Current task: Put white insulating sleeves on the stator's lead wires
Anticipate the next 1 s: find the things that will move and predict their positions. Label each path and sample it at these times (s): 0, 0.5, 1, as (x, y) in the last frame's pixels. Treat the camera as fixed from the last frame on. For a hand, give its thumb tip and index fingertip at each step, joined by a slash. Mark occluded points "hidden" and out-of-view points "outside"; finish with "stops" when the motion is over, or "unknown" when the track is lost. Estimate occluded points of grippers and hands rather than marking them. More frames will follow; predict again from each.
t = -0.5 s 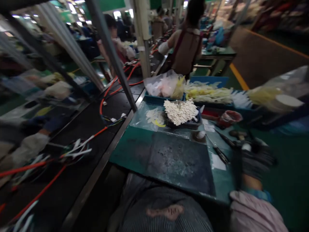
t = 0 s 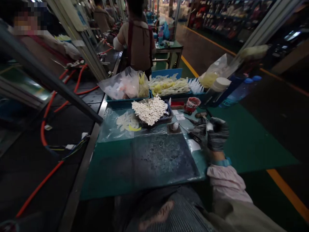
gray striped cloth rag: (199, 131) (185, 139) (163, 142)
right hand: (208, 123)/(210, 121) (194, 131)/(196, 129) (185, 131)/(187, 123)

